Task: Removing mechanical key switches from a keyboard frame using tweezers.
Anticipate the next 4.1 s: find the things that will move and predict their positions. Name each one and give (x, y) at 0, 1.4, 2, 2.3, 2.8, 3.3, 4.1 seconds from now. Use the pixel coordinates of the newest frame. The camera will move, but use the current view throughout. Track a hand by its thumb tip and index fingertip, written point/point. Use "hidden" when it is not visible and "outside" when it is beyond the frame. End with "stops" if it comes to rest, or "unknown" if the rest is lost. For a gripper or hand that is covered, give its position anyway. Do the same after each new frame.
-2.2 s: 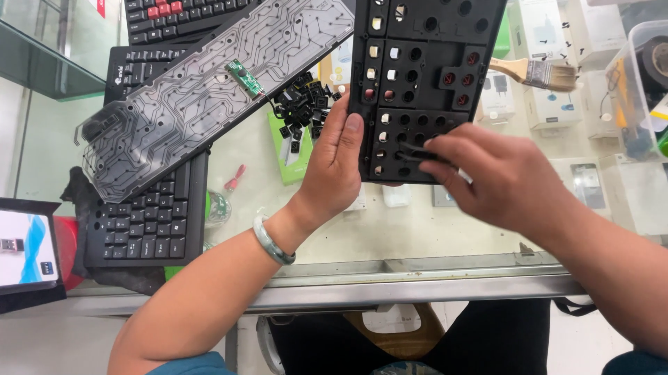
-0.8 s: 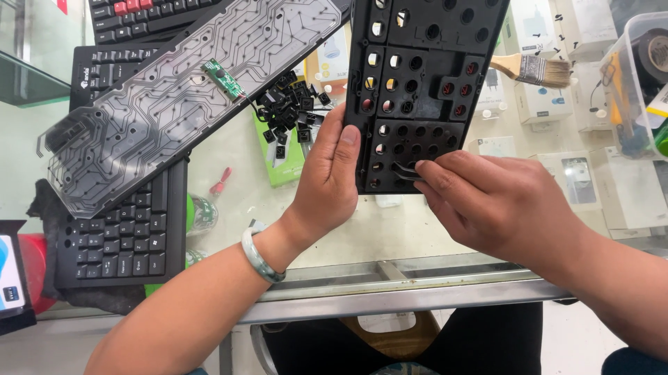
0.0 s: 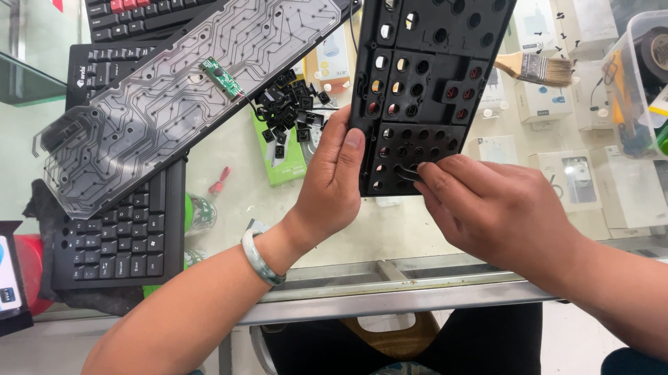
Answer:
black keyboard frame with round holes: (426, 85) (420, 93) (452, 89) (518, 78) (501, 78) (483, 80) (417, 108)
curved metal tweezers: (413, 174) hidden (567, 43) hidden hidden hidden (499, 90)
left hand: (354, 131)/(373, 102) (354, 127)/(372, 105) (356, 132)/(395, 116) (363, 137)/(386, 111) (378, 179)/(392, 113) (258, 87)/(296, 45) (362, 133)/(375, 116)
right hand: (426, 183)/(428, 177) (456, 154)/(476, 145) (511, 59)/(523, 19) (614, 8)/(604, 10) (592, 18)/(620, 9) (567, 27)/outside (470, 86)/(505, 53)

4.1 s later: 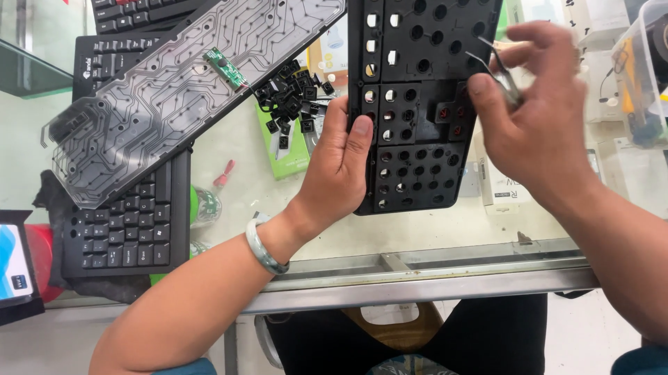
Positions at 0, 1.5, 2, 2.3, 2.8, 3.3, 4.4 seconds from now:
black keyboard frame with round holes: (420, 94) (418, 95) (417, 94) (417, 94) (413, 95) (422, 98) (457, 77)
curved metal tweezers: (503, 75) (416, 177) (414, 176) (415, 175) (431, 170) (493, 62) (556, 30)
left hand: (364, 119)/(378, 102) (362, 121)/(374, 107) (363, 119)/(377, 108) (363, 119)/(377, 106) (365, 116)/(378, 103) (366, 120)/(383, 103) (287, 111)/(276, 96)
right hand: (474, 71)/(511, 37) (433, 181)/(440, 184) (431, 181)/(436, 183) (439, 179)/(437, 185) (442, 184)/(447, 179) (471, 83)/(455, 58) (521, 46)/(510, 31)

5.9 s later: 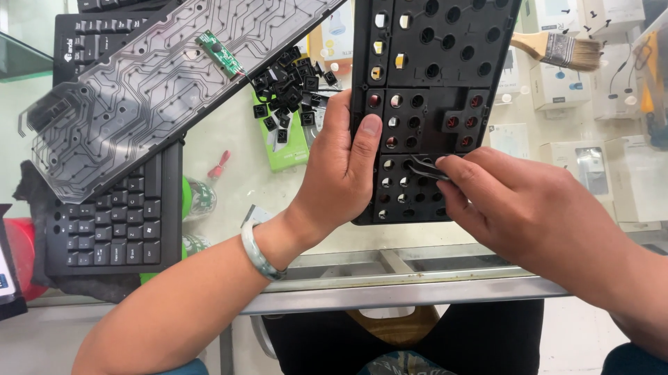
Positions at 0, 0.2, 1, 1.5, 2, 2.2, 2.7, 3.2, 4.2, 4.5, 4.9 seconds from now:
black keyboard frame with round holes: (428, 98) (429, 98) (434, 96) (435, 96) (432, 96) (439, 99) (436, 102) (540, 88) (470, 89) (462, 95) (441, 96)
curved metal tweezers: (431, 169) (428, 175) (427, 174) (427, 175) (425, 173) (423, 175) (535, 66) (557, 56) (613, 32) (616, 48) (556, 52)
left hand: (372, 119)/(378, 99) (371, 121)/(376, 102) (373, 121)/(377, 102) (374, 121)/(380, 105) (373, 119)/(385, 105) (377, 122)/(390, 103) (377, 122)/(388, 107) (357, 145)/(394, 125) (303, 89)/(306, 40) (394, 140)/(377, 101) (380, 125)/(394, 101)
right hand: (450, 189)/(449, 169) (447, 192)/(447, 173) (448, 192)/(444, 173) (449, 188)/(446, 175) (449, 181)/(449, 180) (444, 181)/(460, 196) (478, 83)/(537, 103) outside (537, 48)/(571, 69) (538, 64)/(569, 88) (528, 58)/(532, 57)

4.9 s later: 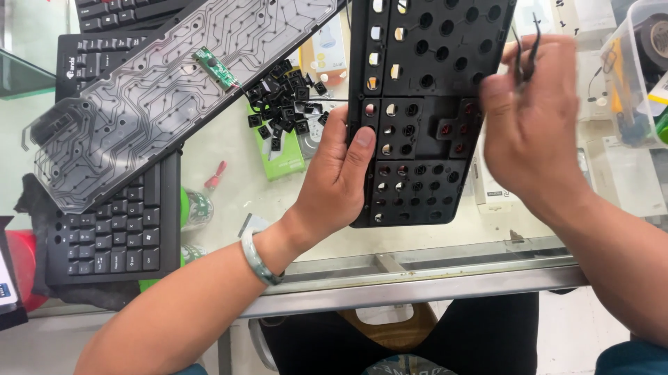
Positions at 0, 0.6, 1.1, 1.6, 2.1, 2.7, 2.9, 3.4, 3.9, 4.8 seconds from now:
black keyboard frame with round holes: (422, 102) (425, 103) (424, 104) (426, 106) (424, 106) (423, 106) (423, 104) (447, 93) (505, 67) (467, 73)
curved metal tweezers: (524, 60) (434, 158) (431, 160) (427, 161) (426, 160) (481, 142) (524, 60) (543, 28) (554, 23) (575, 15)
left hand: (366, 131)/(380, 108) (369, 135)/(380, 115) (369, 134)/(379, 120) (370, 138)/(383, 118) (372, 136)/(385, 116) (372, 131)/(389, 119) (371, 133)/(386, 121) (356, 121)/(393, 120) (352, 127)/(380, 106) (285, 90)/(292, 60)
right hand: (498, 66)/(504, 65) (447, 165)/(452, 158) (445, 163)/(450, 158) (445, 164)/(445, 161) (454, 158)/(448, 166) (471, 151)/(478, 137) (470, 67)/(513, 59) (507, 53)/(514, 42) outside (546, 22)/(538, 6)

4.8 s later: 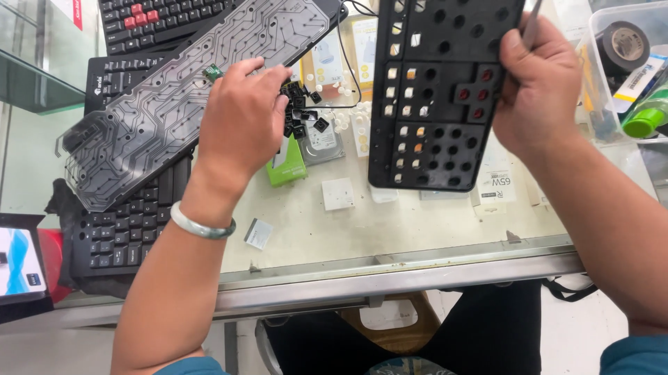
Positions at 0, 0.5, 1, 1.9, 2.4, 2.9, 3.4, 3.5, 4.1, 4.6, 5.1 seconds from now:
black keyboard frame with round holes: (443, 79) (387, 118) (390, 118) (391, 119) (386, 120) (390, 122) (460, 116) (466, 101) (459, 94) (432, 109) (394, 124)
curved metal tweezers: (530, 26) (456, 68) (411, 154) (403, 159) (400, 158) (491, 95) (555, 26) (580, 22) (589, 28) (547, 43) (501, 58)
left hand: (281, 100)/(287, 73) (338, 125)/(355, 105) (338, 127)/(356, 105) (341, 131)/(356, 116) (339, 125)/(357, 106) (344, 125)/(362, 108) (325, 116)/(360, 108) (325, 115)/(357, 102) (265, 78)/(277, 41) (305, 84)/(299, 45) (341, 127)/(344, 90)
right hand: (505, 32)/(499, 19) (454, 84)/(459, 72) (421, 162)/(419, 148) (417, 166)/(412, 152) (425, 160)/(413, 156) (446, 119)/(486, 114) (497, 49)/(534, 54) (516, 29)/(557, 41) (528, 24)/(560, 50) (487, 54)/(518, 73) (483, 75)/(490, 72)

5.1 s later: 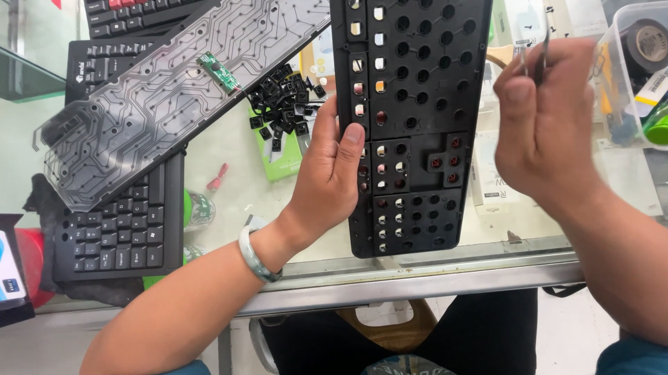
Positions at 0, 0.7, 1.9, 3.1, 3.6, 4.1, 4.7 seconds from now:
black keyboard frame with round holes: (411, 125) (410, 126) (410, 130) hidden (449, 90) (414, 77) (436, 82)
curved metal tweezers: (534, 57) (426, 152) (412, 151) hidden (531, 3) outside (508, 39)
left hand: (355, 127)/(357, 86) (357, 130)/(359, 90) (361, 126)/(364, 94) (394, 163)/(417, 152) (386, 163)/(402, 164) (259, 136)/(261, 128) (304, 111)/(302, 94)
right hand: (514, 76)/(519, 72) (443, 152)/(435, 147) (435, 148)/(424, 154) unknown

